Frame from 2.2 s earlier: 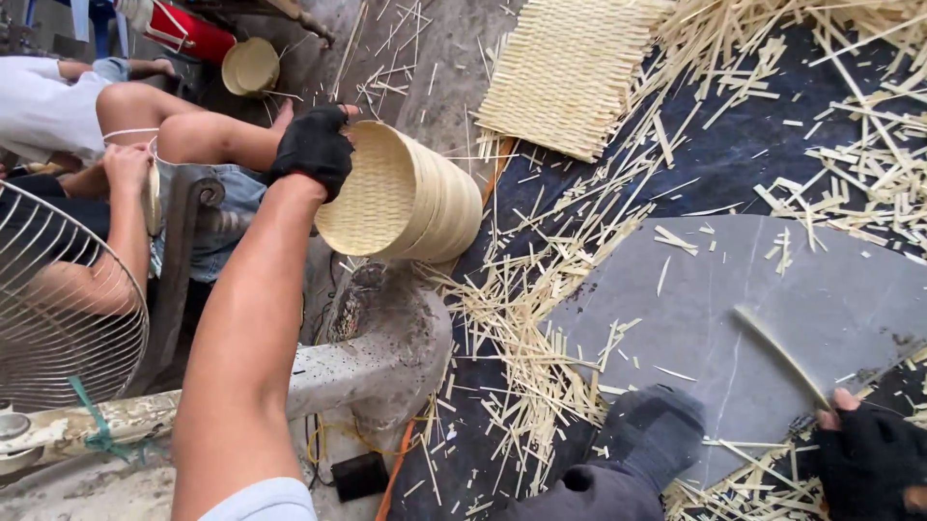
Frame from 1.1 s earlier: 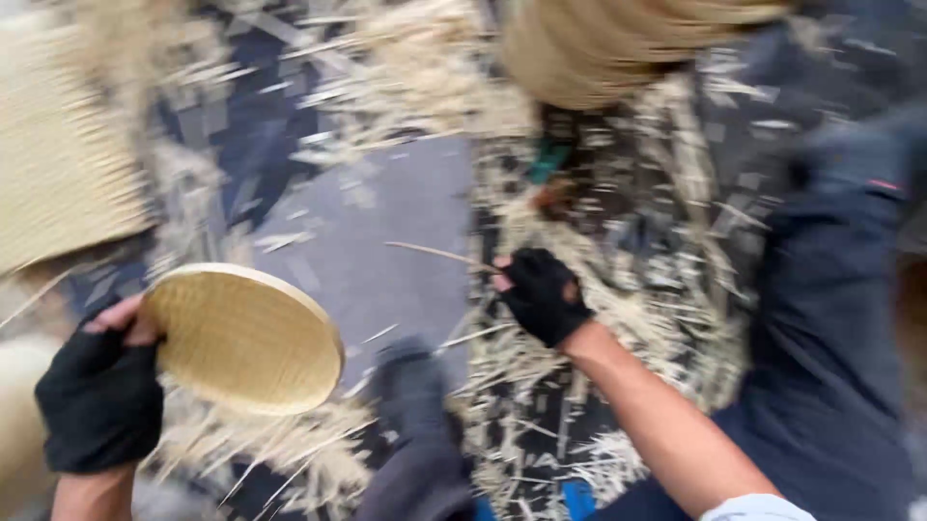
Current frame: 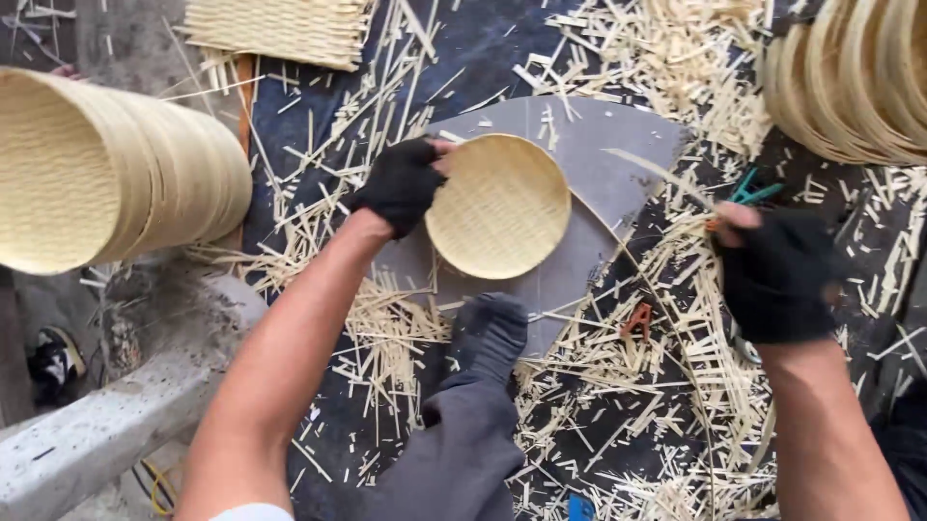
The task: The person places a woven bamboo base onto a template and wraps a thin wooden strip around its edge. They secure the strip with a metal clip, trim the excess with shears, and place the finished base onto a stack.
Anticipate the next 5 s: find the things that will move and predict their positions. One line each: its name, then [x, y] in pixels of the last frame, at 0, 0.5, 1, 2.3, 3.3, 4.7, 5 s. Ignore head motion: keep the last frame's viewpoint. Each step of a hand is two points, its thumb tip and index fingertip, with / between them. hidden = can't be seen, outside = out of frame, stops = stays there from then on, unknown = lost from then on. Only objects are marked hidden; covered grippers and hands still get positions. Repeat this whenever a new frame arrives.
round woven bamboo base: [497, 205] [509, 218] [511, 221] [506, 227] [500, 228] [517, 223] [512, 220]
thin bamboo strip: [695, 195] [621, 184] [572, 175] [596, 238] [571, 225] [545, 161] [513, 151]
black metal binder clip: hidden hidden hidden [591, 168] [494, 158] hidden hidden
left hand: [447, 163]/[457, 151] [480, 164]/[482, 157] [483, 168]/[486, 160] [483, 174]/[482, 167] [478, 175]/[482, 163] [480, 178]/[473, 171] [492, 176]/[472, 151]
right hand: [732, 226]/[731, 218] [585, 187]/[580, 174] [562, 181]/[569, 172] [592, 176]/[611, 147] [504, 164]/[504, 155] [551, 166]/[562, 170] [525, 157]/[529, 155]

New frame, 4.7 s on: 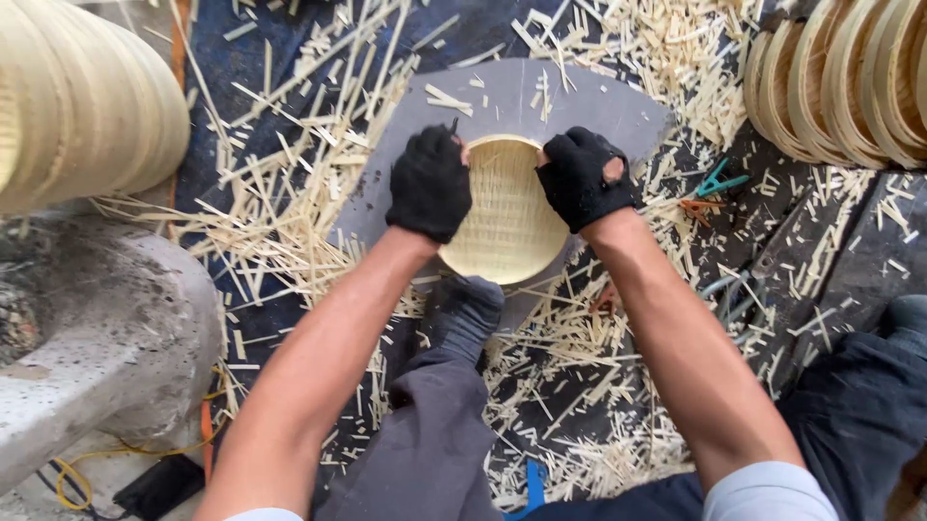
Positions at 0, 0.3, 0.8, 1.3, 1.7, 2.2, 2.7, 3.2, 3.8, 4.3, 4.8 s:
round woven bamboo base: [503, 210] [499, 206] [495, 202] [498, 212] [491, 205] [491, 205] [546, 251] [539, 241] [525, 231] [513, 221] [542, 232]
thin bamboo strip: [539, 148] [508, 133] [545, 152] [519, 142] [542, 155] [535, 147] [549, 187] [564, 179] [524, 163] [539, 156] [541, 166]
black metal binder clip: hidden hidden hidden [433, 256] [432, 250] [455, 265] [579, 306] [581, 297] [594, 240] hidden hidden
left hand: [468, 158]/[461, 148] [483, 156]/[464, 127] [486, 128]/[481, 115] [482, 157]/[469, 131] [494, 138]/[498, 121] [481, 143]/[488, 126] [535, 195]/[524, 178] [521, 180]/[519, 167] [507, 174]/[498, 153] [498, 158]/[505, 133] [516, 169]/[517, 155]
right hand: [543, 153]/[553, 159] [518, 141]/[523, 140] [572, 197]/[579, 189] [544, 167]/[550, 163] [567, 198]/[577, 201] [557, 185]/[565, 193] [568, 191]/[570, 190] [606, 217]/[611, 204] [542, 168]/[544, 166] [565, 183]/[572, 181] [542, 170]/[545, 168]

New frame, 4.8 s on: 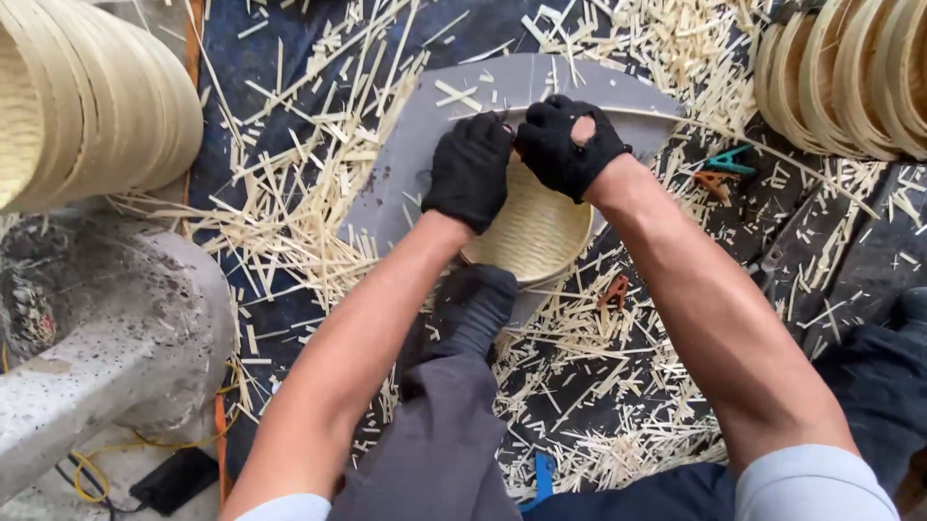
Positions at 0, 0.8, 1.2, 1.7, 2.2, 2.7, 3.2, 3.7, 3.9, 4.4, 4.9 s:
round woven bamboo base: [524, 214] [512, 202] stops
thin bamboo strip: [521, 148] [527, 132] [524, 133] [525, 129] [520, 131] [520, 134] [522, 131] [509, 129] [508, 130] [504, 132] [520, 135]
black metal binder clip: hidden [556, 145] [569, 157] [567, 157] [565, 156] [562, 155] [549, 140] [522, 128] [524, 129] [524, 138] [545, 146]
left hand: [496, 151]/[497, 137] [491, 139]/[492, 118] [489, 140]/[489, 121] [491, 148]/[507, 128] [491, 143]/[501, 125] [501, 135]/[490, 128] [503, 134]/[492, 127] [499, 133]/[488, 124] [501, 133]/[489, 125] [453, 231]/[449, 147] [449, 213]/[453, 128]
right hand: [522, 151]/[525, 149] [553, 157]/[564, 152] [567, 169]/[580, 163] [549, 154]/[544, 137] [533, 144]/[541, 126] [544, 160]/[560, 140] [552, 145]/[555, 135] [530, 133]/[526, 125] [530, 132]/[526, 120] [554, 249]/[571, 169] [551, 258]/[569, 190]

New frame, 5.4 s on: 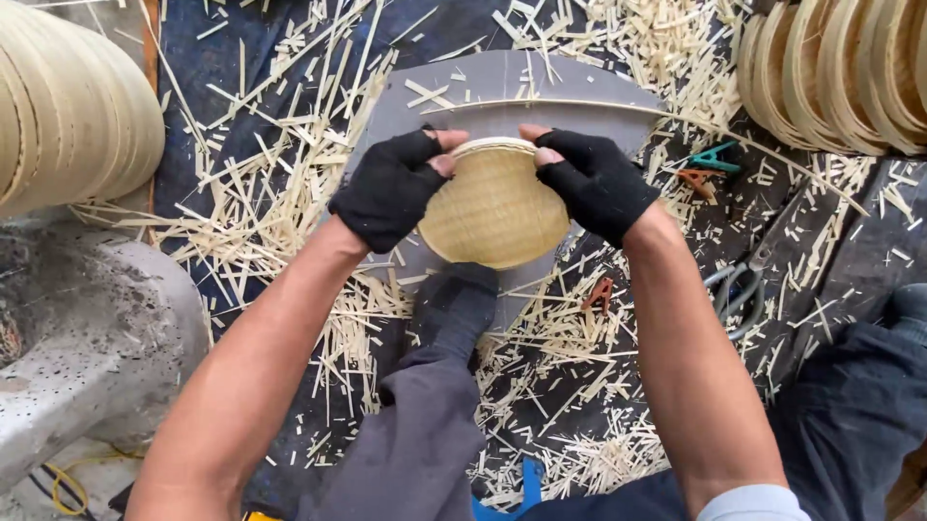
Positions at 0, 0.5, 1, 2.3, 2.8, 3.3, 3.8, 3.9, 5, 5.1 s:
round woven bamboo base: [492, 204] [499, 184] [504, 198] [477, 202] [483, 220] [501, 230] [494, 202] [490, 200] [506, 222] [503, 225]
thin bamboo strip: [492, 142] [498, 115] [507, 140] [479, 152] [491, 183] [504, 196] [494, 139] [487, 134] [541, 154] [536, 156]
black metal binder clip: [550, 185] [561, 224] [545, 252] hidden [471, 197] [506, 211] [520, 145] [514, 138] hidden hidden
left hand: [451, 161]/[461, 139] [447, 143]/[454, 126] [472, 147]/[476, 124] [463, 166]/[468, 144] [463, 227]/[478, 154] [478, 208]/[503, 185] [441, 172]/[451, 157] [436, 167]/[442, 154] [414, 234]/[415, 193] [413, 231]/[416, 196]
right hand: [544, 151]/[533, 134] [568, 178]/[553, 166] [551, 145]/[545, 133] [505, 159]/[498, 144] [515, 192]/[510, 166] [531, 211]/[521, 191] [557, 166]/[548, 145] [555, 171]/[548, 147] [532, 199]/[567, 158] [546, 196]/[570, 161]

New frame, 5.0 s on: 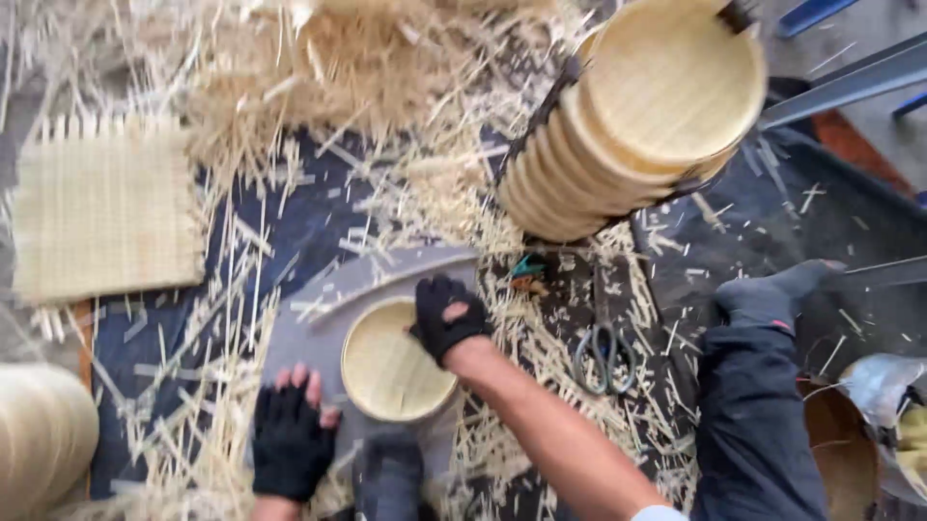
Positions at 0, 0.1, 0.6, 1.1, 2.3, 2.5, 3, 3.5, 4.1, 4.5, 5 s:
round woven bamboo base: [398, 360] [399, 364] [509, 305] [660, 119] hidden hidden hidden hidden hidden hidden hidden
round woven bamboo base: hidden hidden hidden outside outside outside outside outside outside outside [330, 348]
thin bamboo strip: [398, 301] [398, 304] [523, 225] [673, 55] hidden hidden hidden hidden hidden hidden hidden
thin bamboo strip: [478, 255] [478, 255] [478, 255] [478, 255] [476, 276] [473, 320] [434, 373] [404, 367] [419, 356] [437, 360] [487, 250]
left hand: [329, 408]/[315, 375] [329, 406]/[319, 377] [331, 395]/[317, 366] [331, 398]/[320, 369] [306, 405]/[274, 384] [259, 368]/[262, 361] [299, 363]/[278, 335] outside outside outside [273, 345]/[272, 325]
right hand: [410, 334]/[418, 295] [421, 327]/[424, 295] [582, 320]/[585, 298] [696, 162]/[713, 167] [434, 283]/[429, 281] [425, 333]/[422, 329] [398, 366]/[392, 352] [385, 390]/[390, 371] [411, 366]/[417, 361] [432, 369]/[424, 354] [467, 260]/[461, 256]

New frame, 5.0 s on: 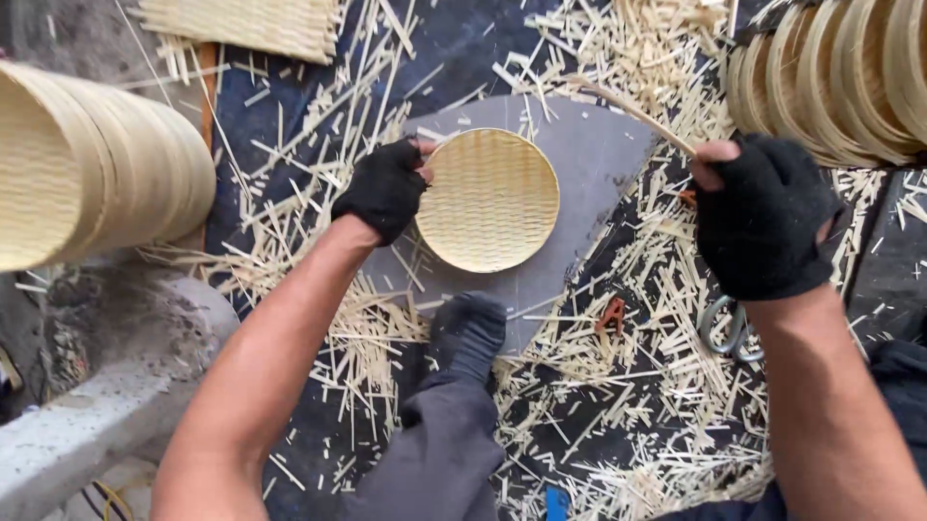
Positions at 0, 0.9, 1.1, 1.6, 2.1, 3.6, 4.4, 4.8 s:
round woven bamboo base: [487, 200] [515, 218] [519, 219] [518, 223] [518, 225] [521, 227] [514, 232] [513, 233]
thin bamboo strip: [710, 162] [658, 167] [634, 190] [618, 219] [638, 235] [631, 222] [584, 234] [576, 233]
black metal binder clip: hidden hidden hidden hidden hidden [798, 220] [544, 164] [518, 166]
left hand: [431, 173]/[436, 151] [504, 176]/[503, 154] [504, 166]/[501, 158] [503, 168]/[504, 161] [505, 167]/[506, 161] [511, 172]/[509, 163] [495, 181]/[500, 165] [495, 182]/[499, 167]
right hand: [710, 160]/[707, 151] [590, 168]/[585, 162] [580, 175]/[583, 169] [571, 190]/[588, 179] [757, 212]/[780, 178] [790, 221]/[805, 222] [542, 175]/[549, 152] [527, 168]/[525, 157]

